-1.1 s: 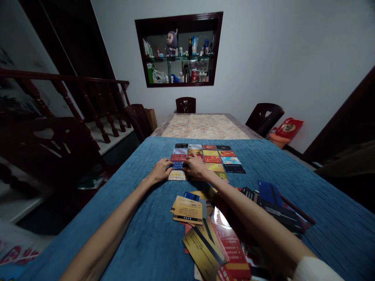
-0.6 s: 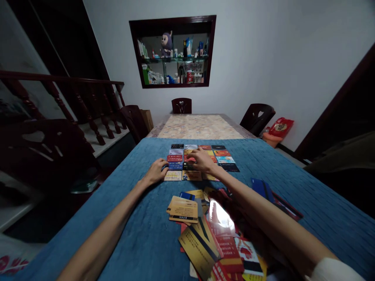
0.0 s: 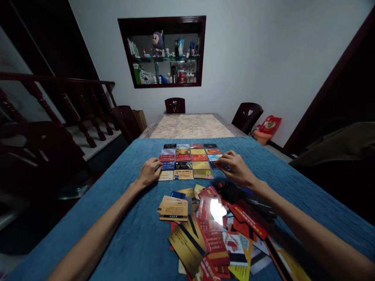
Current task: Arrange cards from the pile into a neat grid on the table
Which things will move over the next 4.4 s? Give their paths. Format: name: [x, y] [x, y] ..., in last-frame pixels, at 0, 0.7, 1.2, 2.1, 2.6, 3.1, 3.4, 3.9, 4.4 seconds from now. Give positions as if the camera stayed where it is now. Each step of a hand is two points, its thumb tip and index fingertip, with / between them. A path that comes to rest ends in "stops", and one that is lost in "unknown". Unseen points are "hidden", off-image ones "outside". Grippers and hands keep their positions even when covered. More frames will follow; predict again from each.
red card with gold logo and lettering: [247, 215] [247, 215] [247, 215] [250, 218] [254, 215] [251, 207] [246, 200] [242, 195] [234, 186]
left hand: [161, 166]/[163, 168] [193, 175]/[194, 178] [238, 204]/[237, 200] [248, 220]/[250, 208] [249, 221]/[251, 206] [248, 213]/[246, 200] [244, 208]/[241, 193] [239, 202]/[237, 190] [228, 191]/[229, 184]
right hand: [216, 165]/[215, 167] [254, 184]/[251, 186] [257, 207]/[253, 198] [256, 218]/[253, 210] [255, 203]/[251, 204] [255, 201]/[249, 197] [252, 209]/[243, 190] [252, 206]/[243, 187] [247, 194]/[240, 181]

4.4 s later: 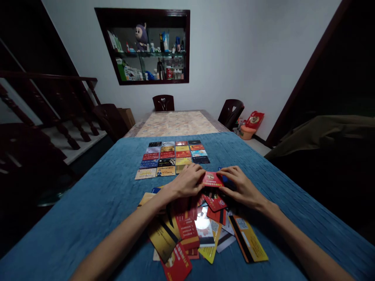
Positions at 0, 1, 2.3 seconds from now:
red card with gold logo and lettering: [212, 180] [206, 169] [205, 167]
left hand: [203, 185]/[205, 178] [199, 173]/[199, 171] [201, 172]/[200, 172]
right hand: [220, 186]/[215, 175] [211, 173]/[208, 169] [212, 170]/[209, 168]

